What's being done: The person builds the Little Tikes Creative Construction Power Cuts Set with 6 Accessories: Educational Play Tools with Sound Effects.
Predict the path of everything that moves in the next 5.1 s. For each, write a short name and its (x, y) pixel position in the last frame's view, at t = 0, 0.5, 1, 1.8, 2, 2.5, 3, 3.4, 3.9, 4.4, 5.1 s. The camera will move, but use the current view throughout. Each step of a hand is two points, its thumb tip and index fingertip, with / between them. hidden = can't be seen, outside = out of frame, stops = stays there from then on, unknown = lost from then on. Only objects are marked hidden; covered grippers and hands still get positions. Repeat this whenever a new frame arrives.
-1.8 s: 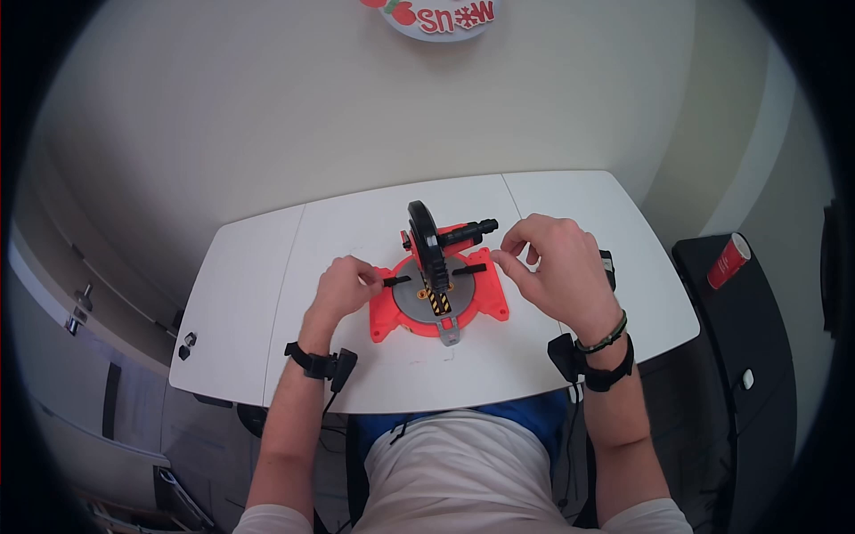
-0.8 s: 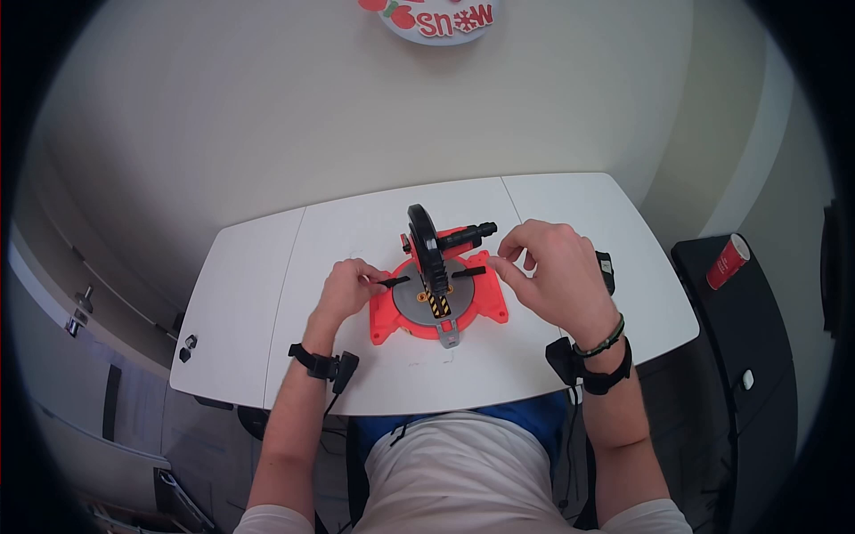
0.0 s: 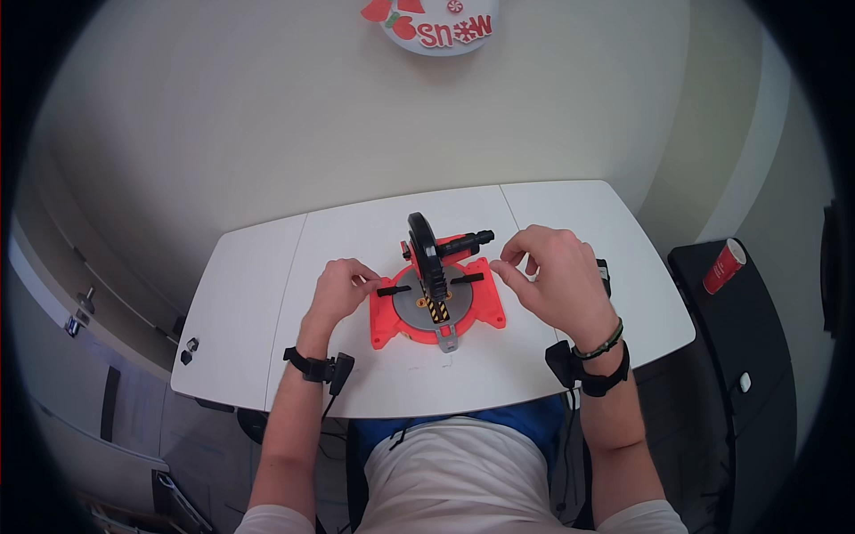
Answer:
left hand: (375, 282)/(375, 277) (376, 289)/(374, 283) (376, 278)/(374, 275) (390, 275)/(391, 270) (388, 287)/(390, 281) (386, 277)/(390, 272) (373, 292)/(377, 286) (376, 292)/(378, 286) (374, 274)/(376, 268) (372, 258)/(358, 240) (377, 267)/(350, 253)
right hand: (500, 262)/(513, 257) (497, 264)/(510, 259) (497, 264)/(511, 260) (501, 262)/(515, 259) (503, 261)/(516, 256) (502, 261)/(516, 258) (504, 261)/(518, 258) (503, 261)/(516, 258) (496, 264)/(512, 260) (506, 253)/(519, 252) (501, 261)/(515, 237)

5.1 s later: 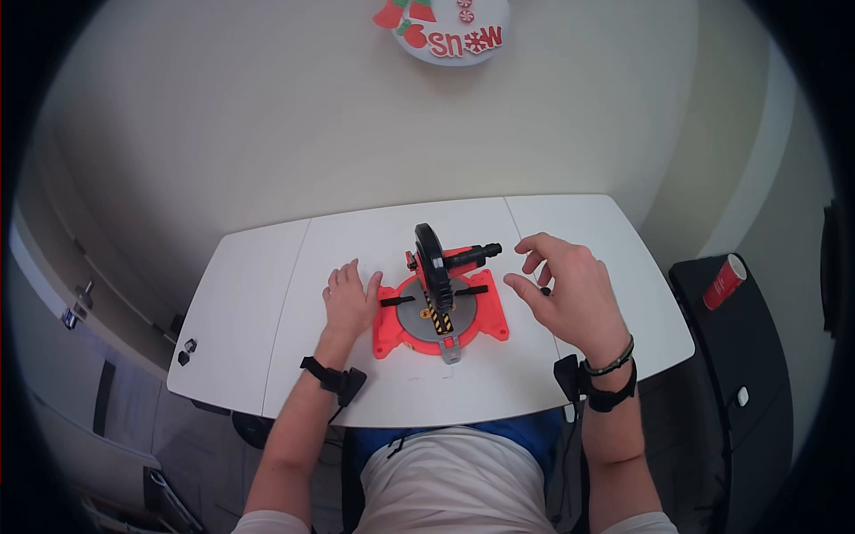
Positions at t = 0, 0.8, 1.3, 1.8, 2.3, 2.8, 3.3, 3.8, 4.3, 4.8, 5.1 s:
orange and black toy miter saw: (438, 300) (438, 300) (438, 300) (438, 300) (438, 300) (438, 300) (438, 300) (438, 300) (438, 301) (413, 285) (413, 288)
black screw-in handle knob: (545, 291) (545, 291) (545, 291) (545, 291) (545, 291) (545, 291) (545, 291) (545, 291) (545, 295) (490, 341) (480, 338)
left hand: (381, 276)/(354, 260) (393, 285)/(358, 270) (396, 279)/(351, 273) (398, 284)/(366, 283) (399, 287)/(373, 283) (387, 286)/(375, 276) (381, 299)/(388, 295) (385, 298)/(389, 294) (416, 353)/(409, 281) (414, 350)/(372, 294) (406, 352)/(373, 302)
right hand: (510, 276)/(523, 252) (507, 283)/(519, 263) (507, 285)/(519, 267) (505, 287)/(518, 271) (503, 286)/(517, 272) (504, 275)/(504, 270) (483, 283)/(476, 282) (525, 264)/(529, 246) (536, 297)/(548, 287) (490, 332)/(504, 321) (479, 337)/(483, 319)

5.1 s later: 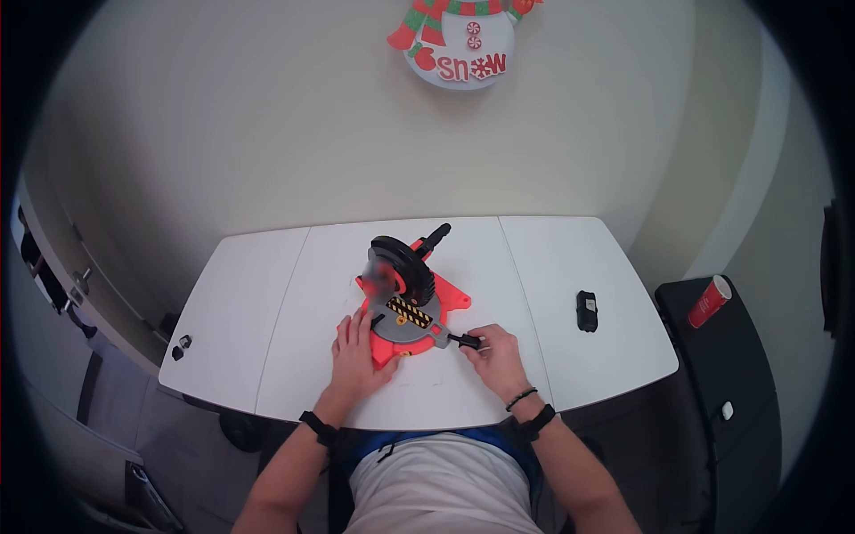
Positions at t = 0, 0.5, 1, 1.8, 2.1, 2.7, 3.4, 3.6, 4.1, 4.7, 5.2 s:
right hand: (466, 346)/(471, 329) (459, 352)/(473, 343) (461, 344)/(466, 337) (460, 350)/(466, 342) (458, 356)/(468, 336) (459, 355)/(469, 339) (459, 356)/(468, 337) (461, 352)/(469, 340) (461, 355)/(469, 336) (458, 356)/(464, 342) (458, 359)/(465, 346)

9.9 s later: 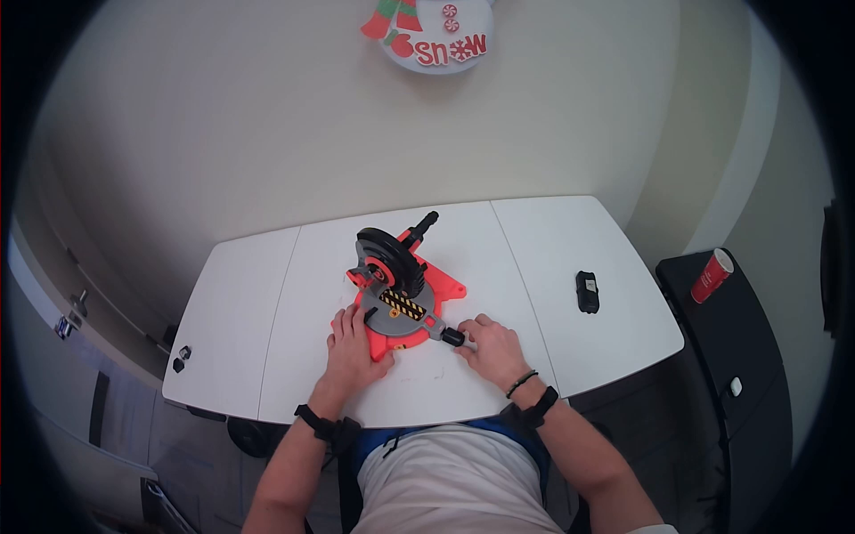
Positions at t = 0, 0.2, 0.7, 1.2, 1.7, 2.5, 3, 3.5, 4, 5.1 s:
right hand: (459, 346)/(461, 329) (458, 345)/(464, 335) (455, 348)/(463, 333) (456, 347)/(463, 336) (456, 346)/(463, 337) (443, 351)/(463, 336) (443, 349)/(461, 345) (448, 322)/(459, 352) (446, 341)/(469, 334) (461, 312)/(470, 350)

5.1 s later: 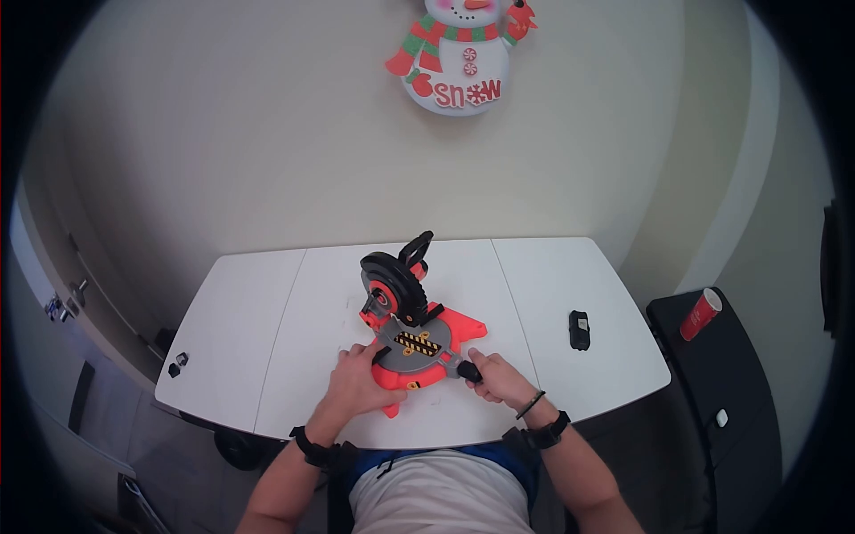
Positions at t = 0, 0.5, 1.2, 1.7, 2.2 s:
right hand: (467, 347)/(472, 382) (452, 369)/(476, 377) (457, 365)/(476, 356) (461, 353)/(475, 375) (536, 324)/(560, 317)

